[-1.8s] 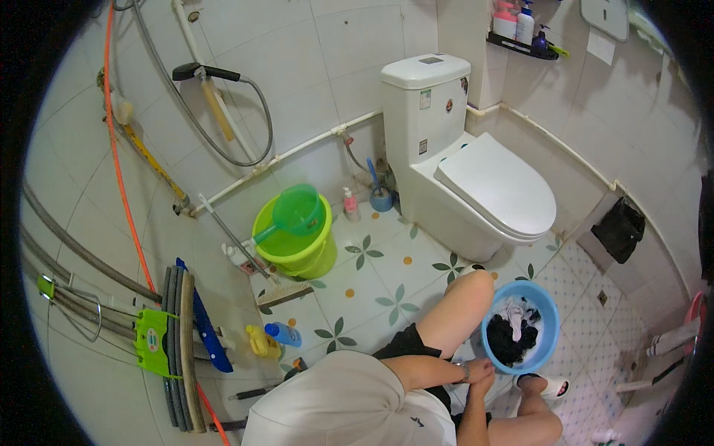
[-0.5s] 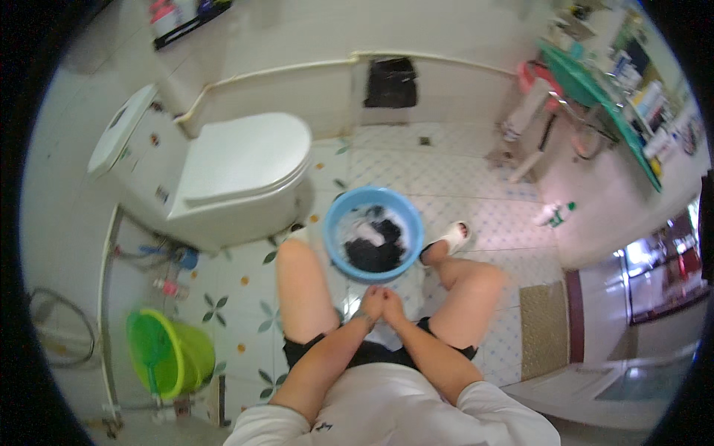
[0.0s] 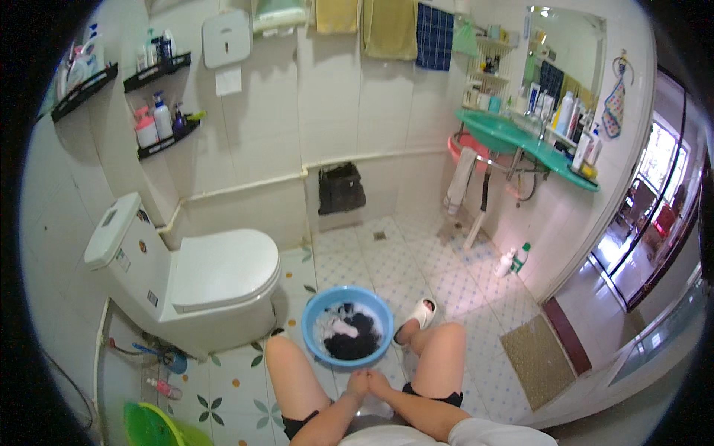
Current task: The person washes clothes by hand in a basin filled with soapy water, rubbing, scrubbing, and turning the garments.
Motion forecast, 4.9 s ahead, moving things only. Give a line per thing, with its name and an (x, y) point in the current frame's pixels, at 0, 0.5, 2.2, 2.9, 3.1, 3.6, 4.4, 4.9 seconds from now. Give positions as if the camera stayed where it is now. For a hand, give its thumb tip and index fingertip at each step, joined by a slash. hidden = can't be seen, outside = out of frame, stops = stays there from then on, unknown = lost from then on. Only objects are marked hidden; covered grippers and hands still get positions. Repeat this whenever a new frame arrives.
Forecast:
black garment: (350, 346) (350, 346) (350, 354) (369, 347) (360, 349) (344, 342) (351, 340) (358, 354)
white garment: (343, 328) (343, 328) (343, 328) (332, 337) (335, 346) (345, 358) (345, 358) (326, 329)
left hand: (367, 369)/(370, 371) (365, 359)/(366, 360) (350, 361)/(338, 344) (362, 348)/(353, 338) (358, 357)/(353, 351) (339, 349)/(337, 334) (350, 349)/(347, 339) (348, 338)/(342, 327)
right hand: (361, 375)/(361, 371) (354, 365)/(353, 363) (364, 357)/(359, 344) (361, 329)/(360, 322) (352, 335)/(348, 326) (357, 352)/(350, 343) (361, 348)/(361, 342) (354, 334)/(354, 333)

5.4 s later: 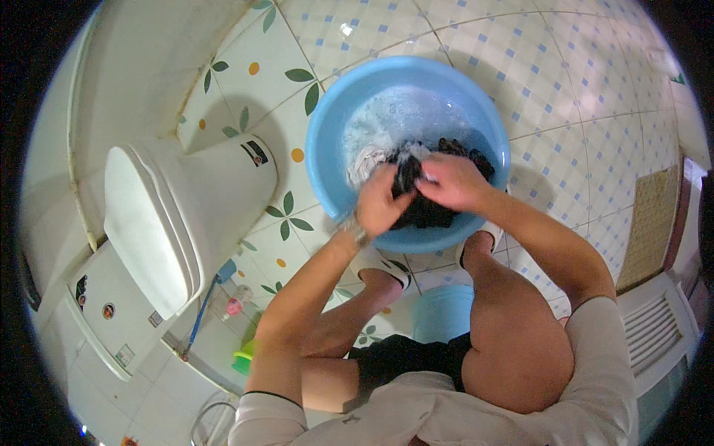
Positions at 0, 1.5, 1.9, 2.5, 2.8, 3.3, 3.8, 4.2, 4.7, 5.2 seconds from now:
black garment: (417, 195) (404, 204) (404, 181) (444, 194) (449, 158) (439, 186) (427, 191) (450, 166) (431, 191) (429, 194)
white garment: (367, 165) (367, 165) (367, 165) (367, 165) (395, 176) (389, 174) (384, 172) (380, 171) hidden hidden
leopard-print garment: (460, 153) (460, 153) (460, 153) (446, 125) (419, 194) (433, 157) (425, 106) (422, 195) (438, 142) (445, 123)
left hand: (412, 195)/(407, 165) (400, 212)/(391, 180) (392, 196)/(399, 148) (411, 187)/(407, 179) (402, 223)/(387, 182) (422, 175)/(390, 129) (420, 143)/(408, 123) (404, 220)/(400, 195) (408, 151)/(402, 119) (422, 149)/(404, 126)
right hand: (425, 188)/(427, 176) (433, 226)/(421, 209) (425, 180)/(412, 174) (426, 141)/(430, 115) (424, 221)/(406, 196) (408, 124)/(409, 108) (418, 132)/(432, 115) (426, 226)/(416, 196) (425, 136)/(424, 130) (447, 141)/(454, 120)

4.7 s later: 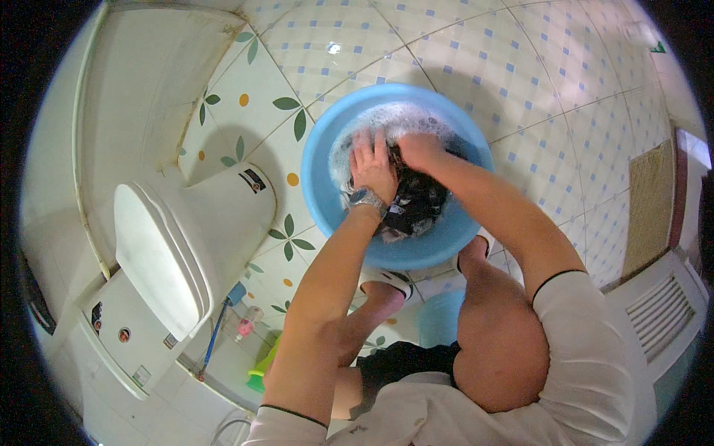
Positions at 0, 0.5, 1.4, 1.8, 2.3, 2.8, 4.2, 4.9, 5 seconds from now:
black garment: (416, 203) (414, 206) (414, 212) (405, 213) (393, 208) (412, 205) (416, 212) (438, 219) (421, 219)
leopard-print garment: (399, 162) (408, 144) (390, 181) (388, 171) (400, 236) (395, 172) (399, 162) (391, 197) (385, 187)
left hand: (390, 167)/(380, 137) (403, 164)/(384, 143) (386, 198)/(373, 174) (376, 185)/(353, 153) (394, 252)/(385, 213) (377, 168)/(373, 155) (388, 165)/(360, 142) (380, 206)/(368, 176) (366, 200)/(349, 168)
right hand: (405, 150)/(403, 145) (426, 153)/(431, 131) (397, 169)/(390, 155) (399, 150)/(409, 120) (415, 236)/(404, 215) (410, 143)/(410, 135) (418, 148)/(416, 135) (422, 185)/(424, 183) (417, 184)/(416, 171)

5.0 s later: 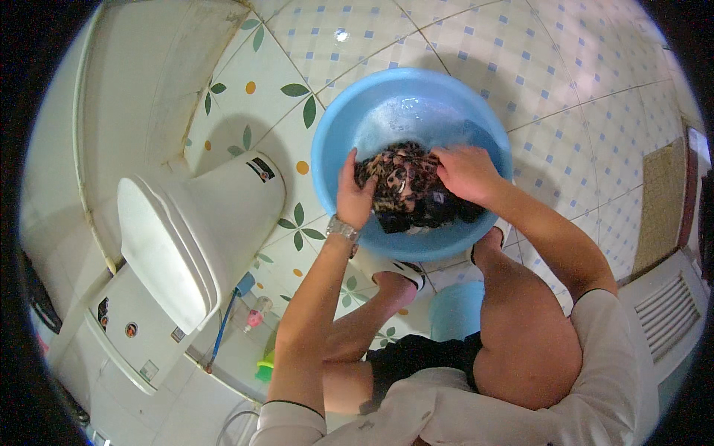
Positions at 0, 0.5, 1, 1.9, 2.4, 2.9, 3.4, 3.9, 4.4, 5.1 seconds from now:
black garment: (441, 210) (423, 203) stops
leopard-print garment: (402, 176) (398, 157) (403, 142) (389, 143) stops
left hand: (382, 189)/(365, 156) (398, 172)/(383, 143) (390, 180)/(387, 160) (384, 217)/(379, 194) stops
right hand: (435, 174)/(434, 159) (415, 164)/(396, 141) (443, 159)/(438, 144) (425, 174)/(413, 145) (418, 177)/(406, 147) (420, 177)/(408, 146) (421, 176)/(409, 146) (424, 174)/(411, 146) (427, 168)/(412, 145) (430, 164)/(413, 145)

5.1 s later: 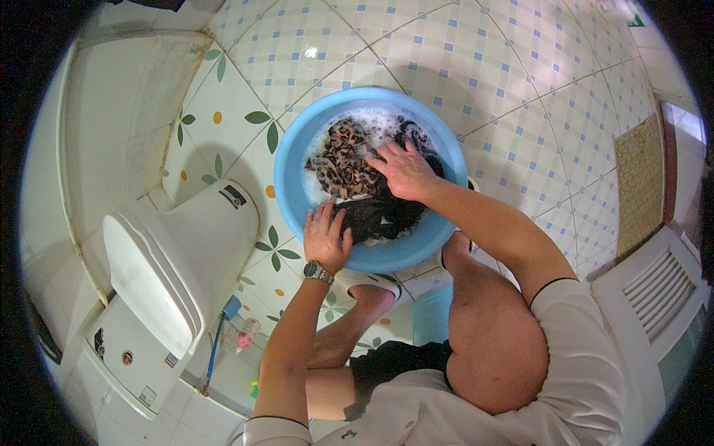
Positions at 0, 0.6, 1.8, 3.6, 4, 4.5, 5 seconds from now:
leopard-print garment: (347, 159) (352, 159) (353, 165) (390, 179) (346, 197) (365, 219) (386, 219)
left hand: (347, 230)/(342, 210) (345, 230)/(341, 209) (351, 227)/(346, 208) (392, 239)/(380, 214) (376, 280)/(363, 258) (382, 291)/(368, 271) (374, 292)/(359, 269)
right hand: (389, 175)/(370, 159) (389, 175)/(378, 154) (373, 162)/(376, 148) (387, 177)/(394, 168) (336, 193)/(341, 171) (374, 242)/(371, 226) (369, 266)/(369, 246)

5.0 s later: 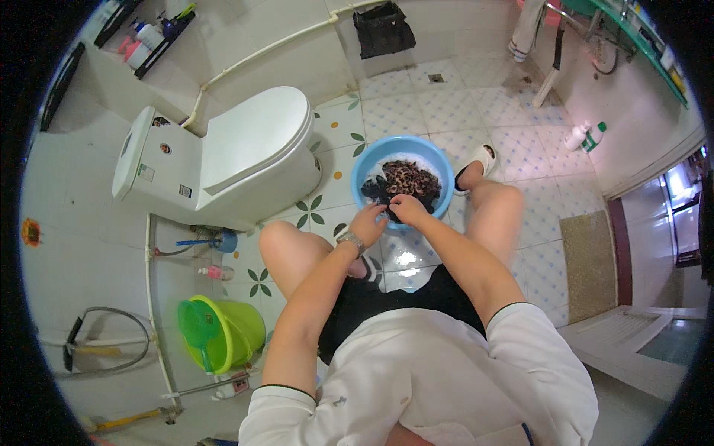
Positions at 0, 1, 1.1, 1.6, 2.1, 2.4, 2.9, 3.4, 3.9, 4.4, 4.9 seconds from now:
black garment: (390, 201) (400, 200) (406, 202) (412, 213) (410, 213) (410, 219) (411, 217) (409, 218) (413, 212) (414, 209) (416, 215)
white garment: hidden hidden hidden (392, 176) (388, 182) (390, 183) (386, 185) (389, 184) (389, 187) (392, 180) (392, 192)
leopard-print garment: (411, 181) (400, 179) (409, 179) (414, 186) (409, 187) (408, 192) (405, 190) (406, 195) (409, 192) (411, 180) (425, 175)
left hand: (384, 217)/(382, 203) (384, 202)/(389, 184) (390, 207)/(393, 185) (390, 215)/(393, 209) (392, 211)/(396, 207) (392, 216)/(395, 212) (392, 215)/(396, 212) (394, 212)/(397, 212) (393, 212)/(395, 211) (394, 213)/(397, 210) (394, 224)/(398, 222)
right hand: (388, 205)/(390, 202) (407, 188)/(412, 180) (409, 183)/(417, 179) (413, 180)/(420, 171) (409, 178)/(416, 183) (418, 200)/(421, 196) (414, 203)/(416, 196) (418, 201)/(417, 195) (415, 190)/(415, 182) (417, 187)/(416, 176) (396, 184)/(397, 175)

